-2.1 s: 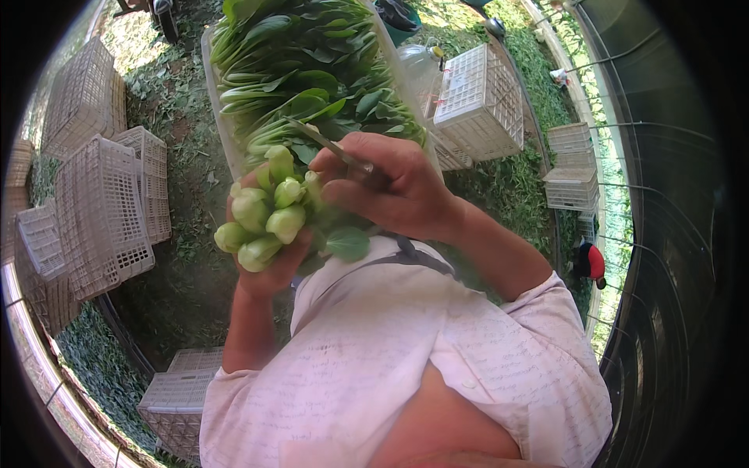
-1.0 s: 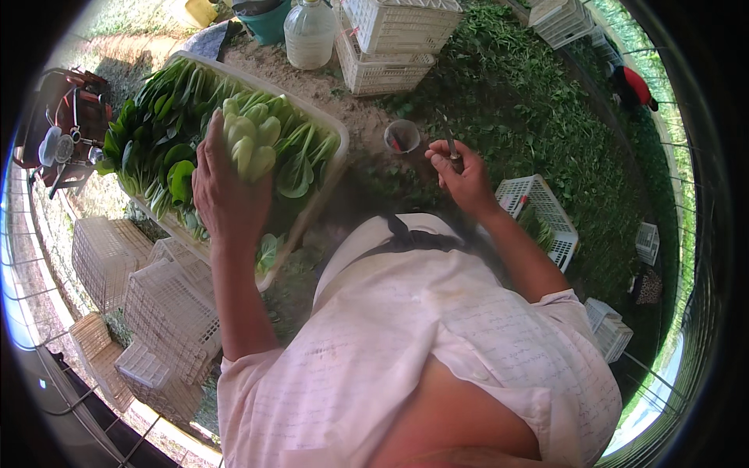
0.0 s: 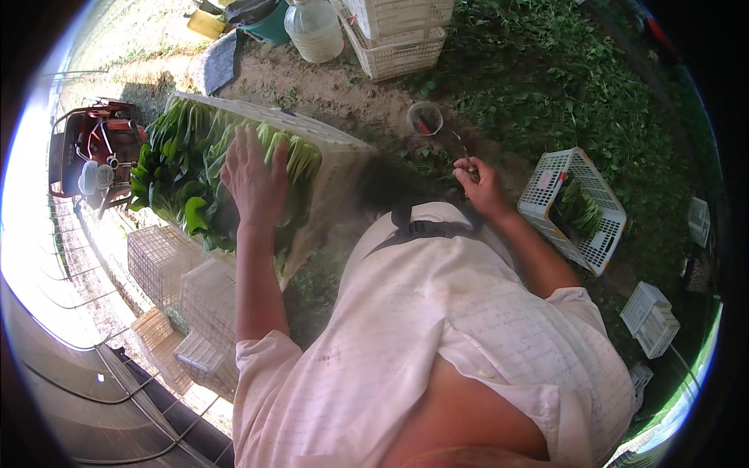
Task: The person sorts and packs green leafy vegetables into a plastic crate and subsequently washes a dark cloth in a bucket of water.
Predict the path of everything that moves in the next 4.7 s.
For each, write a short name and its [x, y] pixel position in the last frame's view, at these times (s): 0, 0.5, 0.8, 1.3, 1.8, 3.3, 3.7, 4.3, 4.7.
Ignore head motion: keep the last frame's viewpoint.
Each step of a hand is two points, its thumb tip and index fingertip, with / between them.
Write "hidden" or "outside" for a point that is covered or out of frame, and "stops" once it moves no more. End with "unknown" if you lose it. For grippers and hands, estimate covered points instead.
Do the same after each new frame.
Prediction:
small knife: [467, 160] [487, 165] [486, 152] [463, 134] [241, 167] [462, 203] hidden hidden hidden
large bunch of bok choy: [284, 166] [261, 182] [264, 184] [284, 183] stops
left hand: [284, 146]/[249, 128] [303, 151]/[266, 132] [306, 152]/[270, 134] [192, 233]/[167, 234] [241, 191]/[218, 179] [188, 219]/[176, 210] [195, 232]/[185, 224] [177, 168]/[170, 163] [148, 186]/[137, 184]
right hand: [456, 172]/[456, 168] [476, 174]/[476, 170] [476, 163]/[476, 161] [455, 146]/[456, 143] [243, 173]/[229, 163] [457, 220]/[465, 205] [496, 269]/[500, 263] [459, 280]/[469, 269] [457, 285]/[467, 276]

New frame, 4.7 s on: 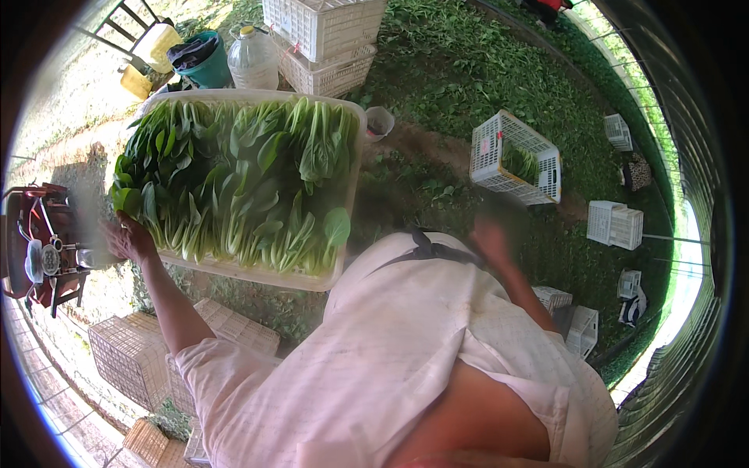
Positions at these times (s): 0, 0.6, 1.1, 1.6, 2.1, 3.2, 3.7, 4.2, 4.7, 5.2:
small knife: hidden hidden hidden hidden [452, 127] [461, 146] [373, 122] hidden hidden hidden
left hand: [120, 211]/[103, 217] [296, 108]/[267, 98] [296, 135]/[268, 119] [310, 135]/[273, 124] [289, 150]/[259, 134] [400, 218]/[382, 207] [393, 257]/[379, 249] [338, 283]/[314, 279] [304, 259]/[294, 252] [329, 248]/[308, 241]
right hand: [473, 232]/[475, 224] [476, 244]/[472, 243] [488, 244]/[487, 243] [470, 211]/[469, 211] [459, 135]/[449, 150] [468, 156]/[463, 153] [412, 137]/[408, 132] [364, 120]/[347, 116] [305, 161]/[287, 159] [223, 238]/[209, 233]

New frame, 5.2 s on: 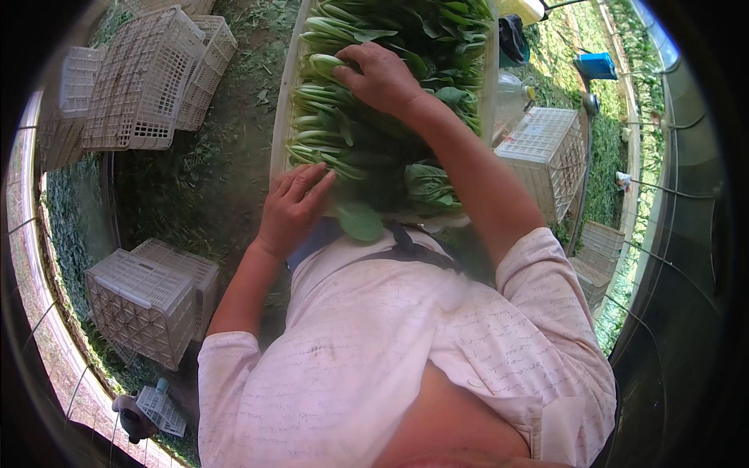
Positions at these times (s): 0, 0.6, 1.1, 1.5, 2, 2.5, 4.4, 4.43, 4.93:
left hand: [323, 197]/[333, 174] [332, 197]/[338, 178] [313, 183]/[314, 124] [314, 187]/[329, 134] [275, 134]/[280, 96] [326, 27]/[338, 1] [318, 24]/outside [317, 24]/outside outside
right hand: [334, 71]/[340, 53] [316, 150]/[306, 128] [325, 145]/[319, 128] [336, 56]/[341, 30] [336, 54]/[327, 25] [325, 98]/[333, 64] [314, 8]/outside [315, 1]/outside outside

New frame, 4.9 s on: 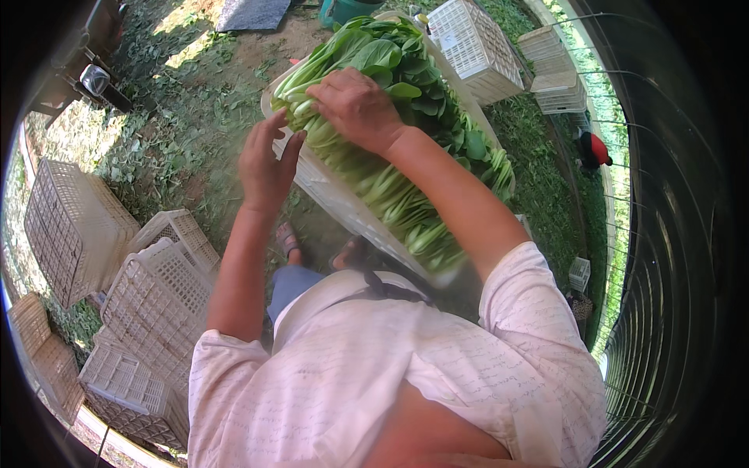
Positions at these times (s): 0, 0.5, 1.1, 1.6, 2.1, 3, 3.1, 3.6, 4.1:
single bok choy: [351, 64] [346, 75] [337, 80] [355, 81] [351, 84] [362, 89] [371, 87] [408, 89] [454, 212]
small bunch of bok choy: hidden hidden hidden hidden hidden hidden [322, 69] [311, 80] [342, 112]
left hand: [302, 135]/[286, 112] [288, 111]/[290, 105] [298, 121]/[297, 110] [322, 137]/[316, 115] [327, 129]/[326, 117] [321, 158]/[322, 135] [323, 162]/[321, 137] [302, 124]/[296, 101] [309, 164]/[297, 138]
right hand: [318, 108]/[314, 96] [327, 117]/[325, 103] [326, 121]/[318, 110] [346, 125]/[347, 106] [346, 126]/[344, 109] [358, 134]/[361, 115] [365, 130]/[373, 110] [434, 112]/[444, 96] [417, 244]/[420, 240]

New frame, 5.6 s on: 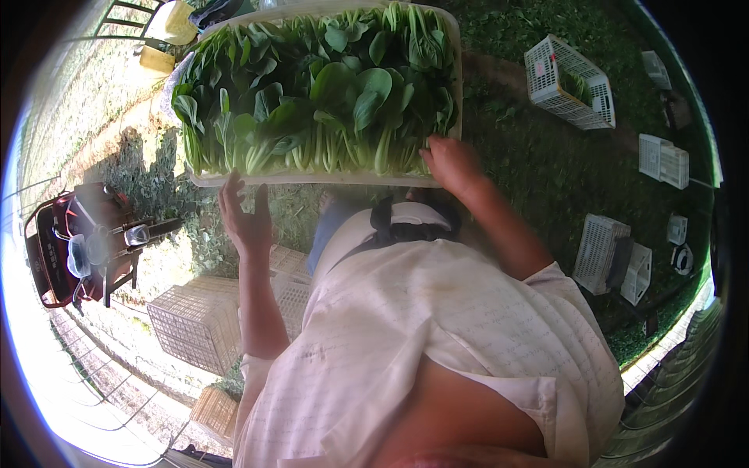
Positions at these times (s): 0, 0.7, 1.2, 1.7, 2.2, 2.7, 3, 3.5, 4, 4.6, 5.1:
small bunch of bok choy: [240, 143] [257, 125] [278, 123] [271, 110] [271, 110] [271, 110] [271, 110] [271, 110] [271, 110] hidden hidden
handful of leafy bok choy: hidden [192, 130] [192, 130] [192, 130] [198, 131] [193, 131] [200, 128] [195, 143] [244, 125] [494, 134] [434, 135]
left hand: [265, 189]/[240, 168] [256, 163]/[243, 137] [283, 162]/[279, 140] [219, 172]/[214, 154] [198, 155]/[185, 146] [219, 154]/[183, 132] [209, 155]/[189, 136] [189, 180]/[190, 159] [228, 165]/[241, 149] [233, 140]/[233, 119] [359, 193]/[384, 176]
right hand: [422, 154]/[435, 151] [260, 166]/[279, 153] [292, 170]/[300, 158] [281, 167]/[265, 133] [293, 169]/[277, 137] [240, 164]/[232, 144] [224, 156]/[232, 145] [203, 179]/[215, 168] [228, 173]/[245, 152] [414, 164]/[445, 123] [423, 169]/[444, 158]

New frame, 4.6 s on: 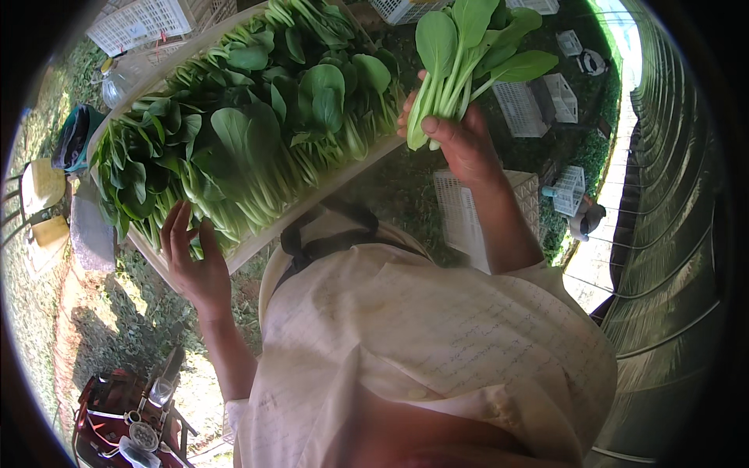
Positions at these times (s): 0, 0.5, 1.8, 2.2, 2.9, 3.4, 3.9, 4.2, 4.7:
handful of leafy bok choy: [459, 73] [369, 101] [357, 97] stops
bunch of pale-stemmed bok choy: hidden hidden [138, 139] [138, 139] [138, 139] [138, 139] [132, 145] [151, 114] [75, 258]
left hand: [202, 223]/[189, 202] [371, 184]/[387, 156] [348, 185]/[347, 154] [188, 269]/[184, 260] [190, 290]/[185, 281] [192, 282]/[188, 273] [183, 312]/[178, 304] [181, 327]/[175, 322] [104, 298]/[49, 262]
right hand: [421, 129]/[410, 83] [382, 134]/[391, 115] [385, 130]/[377, 114] [200, 210]/[167, 204] [199, 201]/[179, 199] [196, 212]/[178, 200] [111, 130]/[134, 94] [145, 98]/[149, 80] [97, 234]/[79, 192]

